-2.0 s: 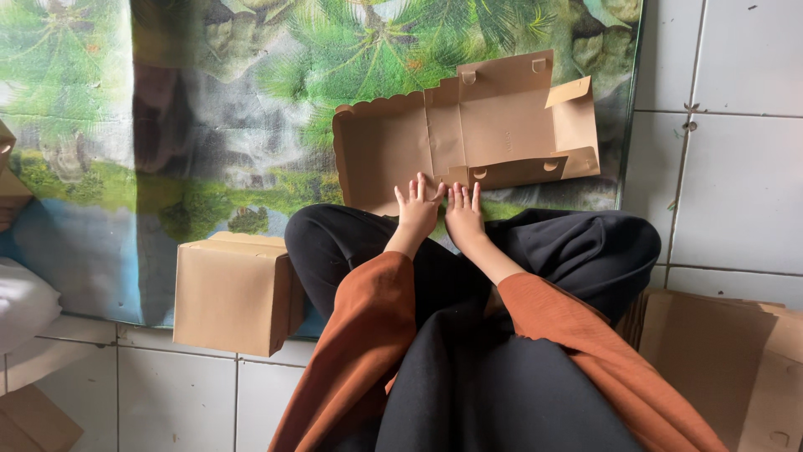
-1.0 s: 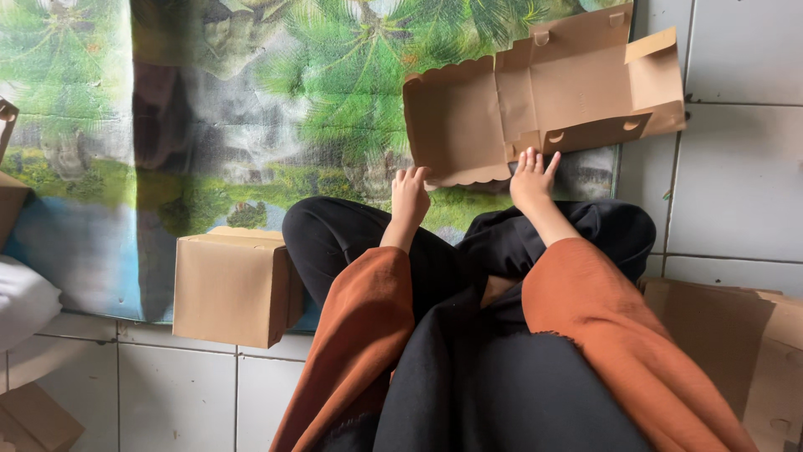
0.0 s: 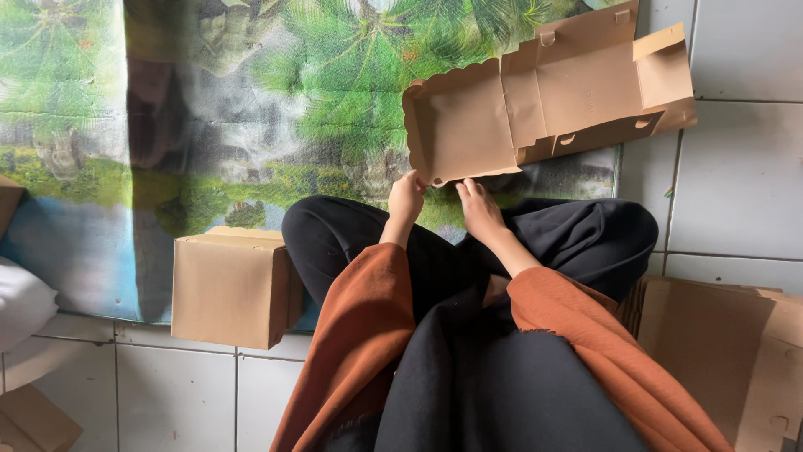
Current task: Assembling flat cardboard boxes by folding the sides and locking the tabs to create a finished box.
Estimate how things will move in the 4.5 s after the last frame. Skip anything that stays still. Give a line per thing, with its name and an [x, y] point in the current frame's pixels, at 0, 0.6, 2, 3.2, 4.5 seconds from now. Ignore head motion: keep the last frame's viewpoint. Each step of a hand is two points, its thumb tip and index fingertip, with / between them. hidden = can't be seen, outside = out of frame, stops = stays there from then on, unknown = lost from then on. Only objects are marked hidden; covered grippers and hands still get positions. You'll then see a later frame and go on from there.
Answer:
brown cardboard box blank with scalloped lid: [542, 103] [539, 100] [542, 94] [544, 100] [480, 61]
left hand: [425, 191]/[421, 189] [431, 199]/[431, 198] [455, 194]/[454, 173] [465, 207]/[466, 201] [452, 205]/[451, 188]
right hand: [472, 207]/[458, 185] [469, 186]/[464, 165] [483, 196]/[466, 164] [479, 176]/[509, 181] [529, 196]/[530, 172]

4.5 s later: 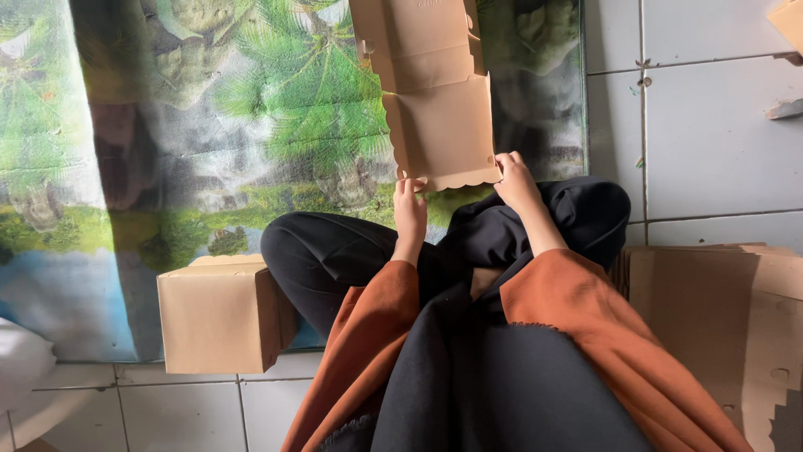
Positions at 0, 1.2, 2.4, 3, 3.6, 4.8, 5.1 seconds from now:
brown cardboard box blank with scalloped lid: [429, 58] [417, 62] [427, 68] [428, 69] [429, 69] [420, 74] [419, 72]
left hand: [424, 203]/[420, 187] [412, 194]/[414, 190] [413, 196]/[412, 192] [414, 203]/[414, 196] [414, 202]/[413, 195] [433, 201]/[426, 194] [447, 199]/[453, 188]
right hand: [499, 184]/[496, 161] [492, 152]/[505, 155] [476, 183]/[480, 181] [488, 174]/[497, 167] [481, 181]/[477, 175] [471, 182]/[475, 185] [469, 178]/[473, 179]

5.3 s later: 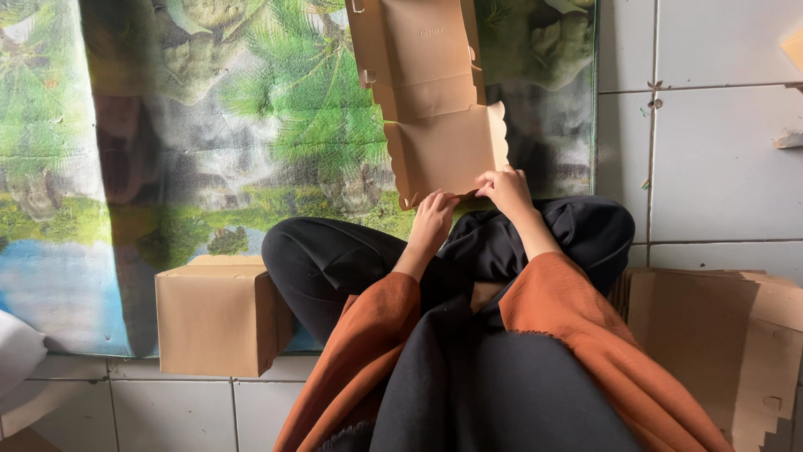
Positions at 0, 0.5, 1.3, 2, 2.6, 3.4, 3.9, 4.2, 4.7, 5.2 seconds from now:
brown cardboard box blank with scalloped lid: [433, 83] [433, 80] [434, 86] [439, 91] [441, 91] [398, 142] [406, 140] stops
left hand: [450, 212]/[458, 202] [462, 224]/[469, 193] [432, 208]/[428, 206] [431, 222]/[439, 206] [419, 214]/[414, 211] [407, 225]/[405, 191] [418, 232]/[416, 197] [431, 222]/[447, 183] [441, 200]/[464, 178] [447, 203]/[458, 177]
right hand: [476, 191]/[476, 184] [473, 184]/[478, 182] [482, 214]/[477, 204] [444, 226]/[433, 195] [454, 199]/[444, 176] [461, 203]/[458, 185] [473, 177]/[486, 166] [473, 174]/[490, 168] [475, 207]/[463, 175] [494, 209]/[494, 179]

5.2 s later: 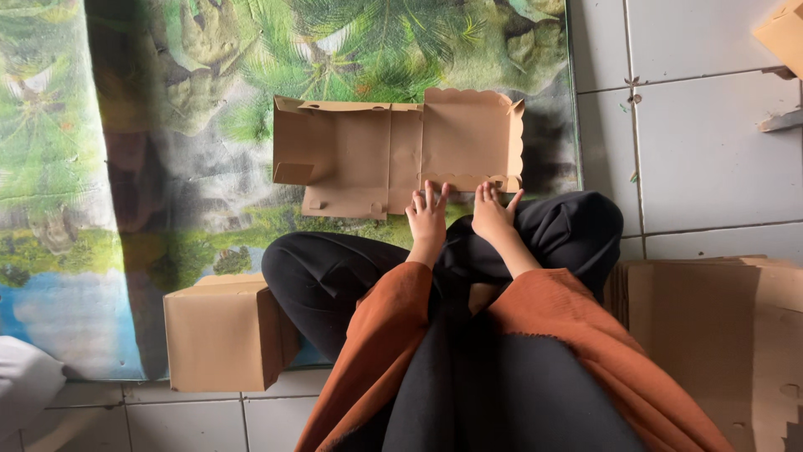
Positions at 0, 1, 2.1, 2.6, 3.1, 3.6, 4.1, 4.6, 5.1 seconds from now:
brown cardboard box blank with scalloped lid: [395, 152] [413, 153] [412, 147] [414, 147] [446, 134] [452, 135] [453, 129] stops
left hand: [438, 212]/[447, 186] [415, 212]/[410, 193] [406, 226]/[401, 202] [406, 223]/[400, 202] [403, 215]/[414, 197] [388, 200]/[370, 168] [382, 223]/[380, 222] [378, 222]/[377, 207] [416, 209]/[411, 187]
right hand: [484, 214]/[481, 185] [516, 191]/[516, 164] [442, 208]/[425, 177] [438, 208]/[425, 181] [467, 193]/[460, 165] [441, 241]/[424, 229] [431, 206]/[406, 181] stops

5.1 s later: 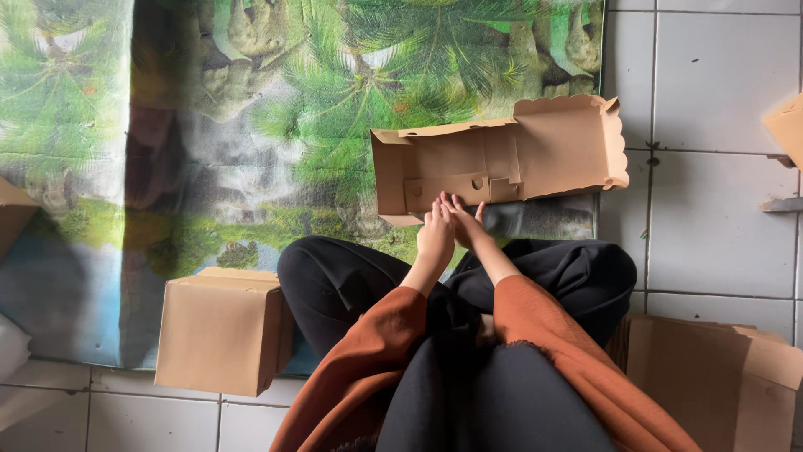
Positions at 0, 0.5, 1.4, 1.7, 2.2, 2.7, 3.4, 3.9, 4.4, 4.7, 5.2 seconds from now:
left hand: [442, 228]/[441, 206] [443, 225]/[432, 209] [374, 213]/[374, 201] [381, 209]/[384, 202] [373, 211]/[375, 204] [425, 225]/[414, 206] [438, 242]/[430, 231] [440, 244]/[437, 234] [437, 243]/[439, 235] [440, 236]/[437, 235] [444, 234]/[437, 237]
right hand: [457, 227]/[436, 203] [476, 225]/[454, 200] [475, 223]/[469, 190] [459, 228]/[442, 217] [516, 214]/[502, 213] [450, 269]/[451, 243] [469, 268]/[475, 251] [449, 234]/[457, 236] [452, 236]/[454, 233] [451, 235]/[450, 232] [448, 237]/[446, 232]

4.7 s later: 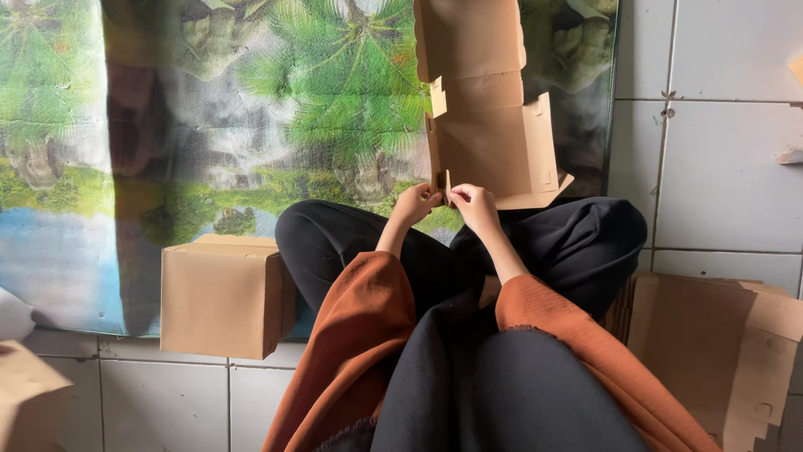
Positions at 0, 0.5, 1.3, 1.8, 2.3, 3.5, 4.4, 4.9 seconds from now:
right hand: [451, 195]/[450, 191] [448, 196]/[446, 191] [440, 203]/[445, 194] [452, 201]/[448, 190] [455, 202]/[447, 188] [446, 203]/[443, 190] [436, 194]/[440, 184] [434, 194]/[433, 187]

